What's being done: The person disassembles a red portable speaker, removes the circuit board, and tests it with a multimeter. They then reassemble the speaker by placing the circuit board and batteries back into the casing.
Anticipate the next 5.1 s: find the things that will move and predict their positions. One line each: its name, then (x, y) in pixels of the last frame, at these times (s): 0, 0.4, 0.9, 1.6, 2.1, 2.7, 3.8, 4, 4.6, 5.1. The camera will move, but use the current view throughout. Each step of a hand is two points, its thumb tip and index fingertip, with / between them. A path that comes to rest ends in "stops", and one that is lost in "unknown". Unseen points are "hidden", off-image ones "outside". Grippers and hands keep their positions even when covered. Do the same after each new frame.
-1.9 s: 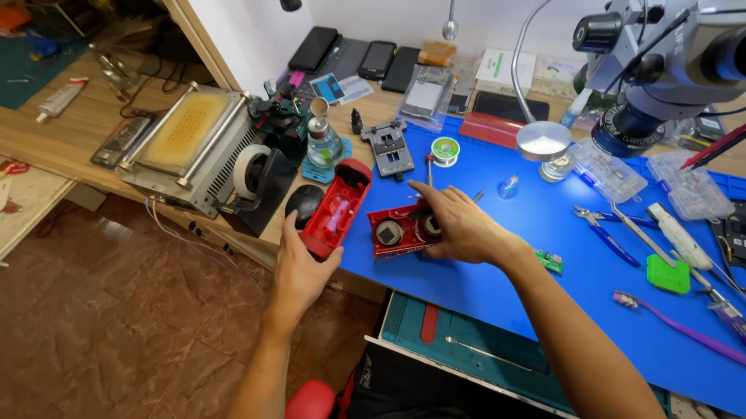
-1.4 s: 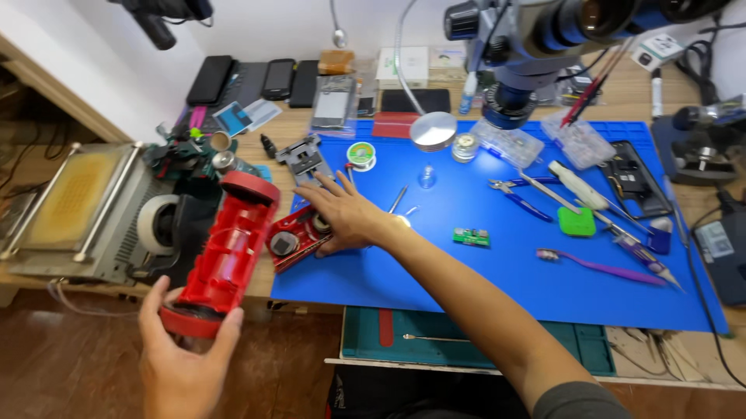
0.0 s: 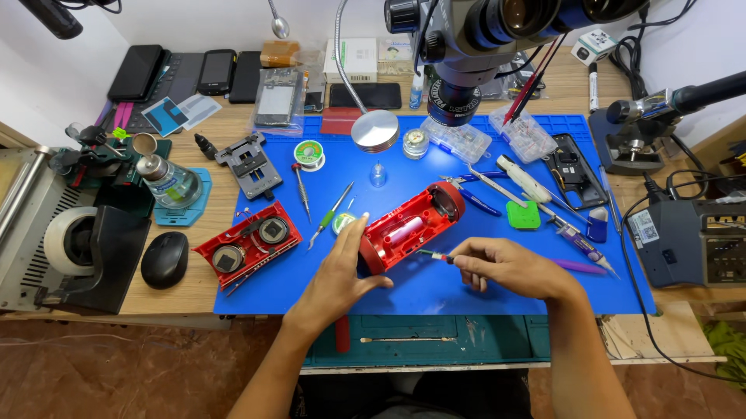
green circuit board: (436, 255) (437, 259) (424, 251) (433, 256) (446, 231) (420, 224) (415, 221) stops
left hand: (393, 284)/(368, 215) (412, 227)/(414, 202) (418, 226)/(417, 223) (395, 210)/(399, 212) (408, 217)/(416, 204) (403, 211)/(409, 206) (406, 213)/(404, 200) (404, 217)/(402, 198) (401, 219)/(395, 193) (399, 223)/(401, 204)
right hand: (457, 259)/(449, 272) (449, 257)/(457, 279) (441, 256)/(444, 233) (438, 266)/(445, 247) (458, 229)/(452, 210) (426, 229)/(427, 209) (420, 221)/(426, 200) (422, 221)/(427, 200) (421, 221)/(422, 202) (412, 219)/(414, 200)

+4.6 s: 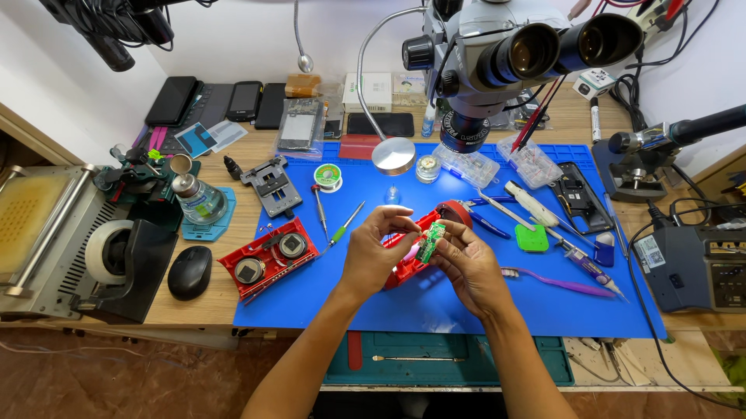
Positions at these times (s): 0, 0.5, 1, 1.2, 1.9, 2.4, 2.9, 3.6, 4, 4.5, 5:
green circuit board: (430, 242) (429, 239) (427, 239) (427, 239) (419, 227) stops
right hand: (436, 239)/(436, 222) (427, 237)/(428, 221) (426, 236)/(426, 222) (425, 234)/(425, 222) (453, 218)/(448, 208) (714, 13)/outside outside outside outside outside outside

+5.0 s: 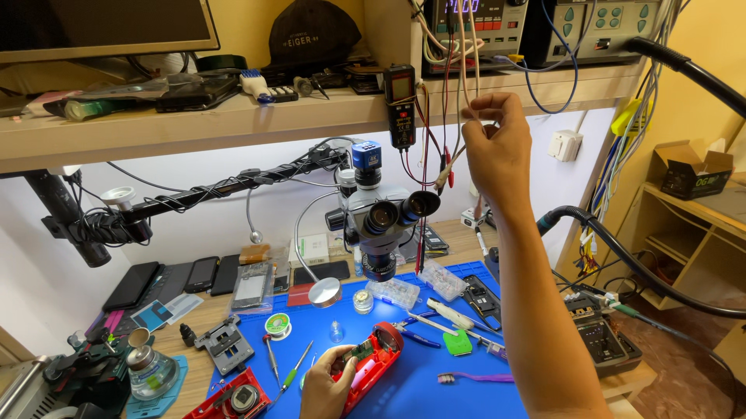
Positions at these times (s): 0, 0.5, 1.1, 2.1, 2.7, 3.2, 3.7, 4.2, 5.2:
white USB cable: (464, 81) (494, 49) (439, 65) (480, 73) (493, 78) (518, 55) (548, 30) (545, 9) (275, 165)
pale gray-green cable: (477, 64) (518, 21) (514, 12) (518, 46) (519, 66) (529, 42) hidden hidden (255, 157)
right hand: (474, 121)/(475, 108) (541, 87)/(568, 62) (501, 124)/(481, 105) (479, 100)/(473, 89) (504, 106)/(548, 49) (501, 113)/(524, 90) (582, 92)/(619, 42) (568, 115)/(537, 119) (483, 328)/(478, 343)

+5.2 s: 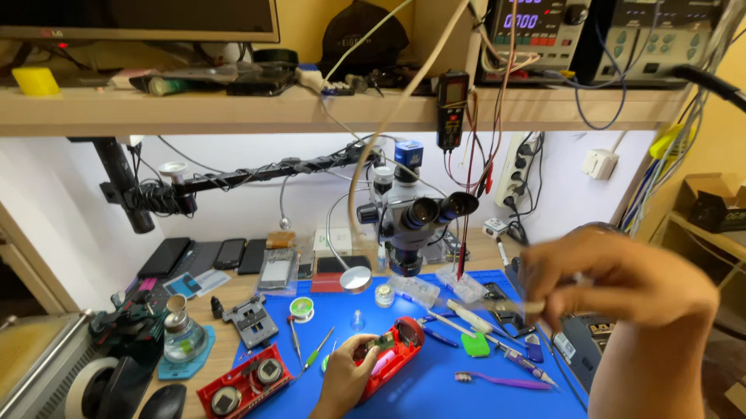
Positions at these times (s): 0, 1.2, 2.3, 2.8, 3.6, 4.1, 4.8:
green circuit board: (382, 342) (386, 360) (374, 358) (374, 361) (375, 364) stops
white USB cable: (375, 137) (422, 265) stops
left hand: (377, 348)/(381, 341) (379, 354)/(374, 326) (384, 377)/(368, 340) (384, 379)/(368, 340) (383, 382)/(371, 342) stops
right hand: (554, 304)/(541, 321) (400, 363)/(403, 356) (409, 352)/(405, 347) (401, 350)/(407, 356) (395, 353)/(403, 355) (390, 353)/(397, 357) (389, 359)/(396, 362)

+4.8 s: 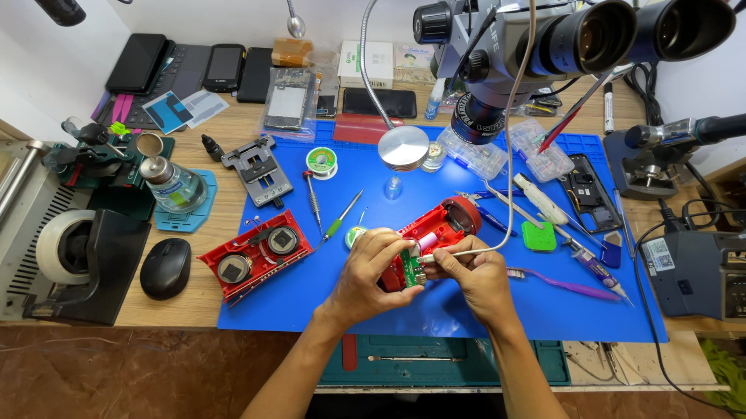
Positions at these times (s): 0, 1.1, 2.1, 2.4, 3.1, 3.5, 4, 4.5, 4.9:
red speaker casing with battery: (430, 240) (430, 240) (425, 247) (420, 251) (428, 284) (416, 288) (411, 291) (392, 306) (400, 327)
green circuit board: (411, 267) (408, 246) (447, 237) (447, 248) (444, 332) (440, 308) (420, 274) (388, 281) (390, 284)
white USB cable: (507, 134) (522, 122) (567, 123) (552, 135) (528, 165) (519, 152) (510, 143) (486, 144) (475, 148)
left hand: (422, 286)/(413, 242) (384, 254)/(401, 255) (414, 284)/(380, 228) (403, 287)/(379, 239) (392, 314)/(367, 297) (389, 314)/(370, 278) (388, 318)/(375, 267) (374, 324)/(359, 259) (398, 334)/(379, 261)
right hand: (432, 251)/(439, 252) (430, 226)/(436, 242) (480, 225)/(473, 227) (480, 247)/(475, 242) (481, 317)/(473, 315) (473, 299)/(464, 296) (456, 274)/(449, 268) (423, 274)/(413, 271) (423, 276)/(411, 276)

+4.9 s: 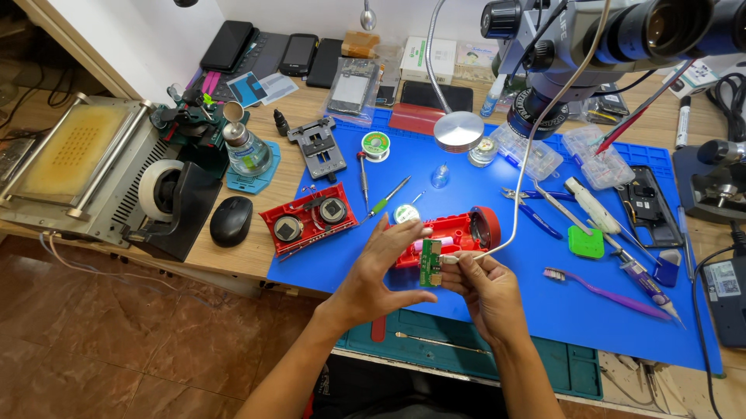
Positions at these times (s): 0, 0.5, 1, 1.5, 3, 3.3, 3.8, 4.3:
green circuit board: (430, 262) (429, 259) (427, 255) (429, 258) (408, 231) (407, 220) (405, 222) (411, 218)
white USB cable: (533, 134) (542, 135) (540, 133) (531, 129) (538, 122) (532, 126) (527, 114) (547, 103)
left hand: (435, 301)/(426, 229) (438, 288)/(436, 227) (435, 280)/(432, 227) (438, 285)/(438, 231) (414, 254)/(420, 216) (389, 222)/(420, 203) (401, 229)/(419, 206) (409, 239)/(417, 200)
right hand: (463, 258)/(451, 257) (461, 254)/(454, 251) (474, 252)/(469, 270) (447, 258)/(447, 241) (477, 241)/(476, 228) (453, 246)/(457, 231) (444, 230)/(441, 218) (457, 235)/(461, 221)

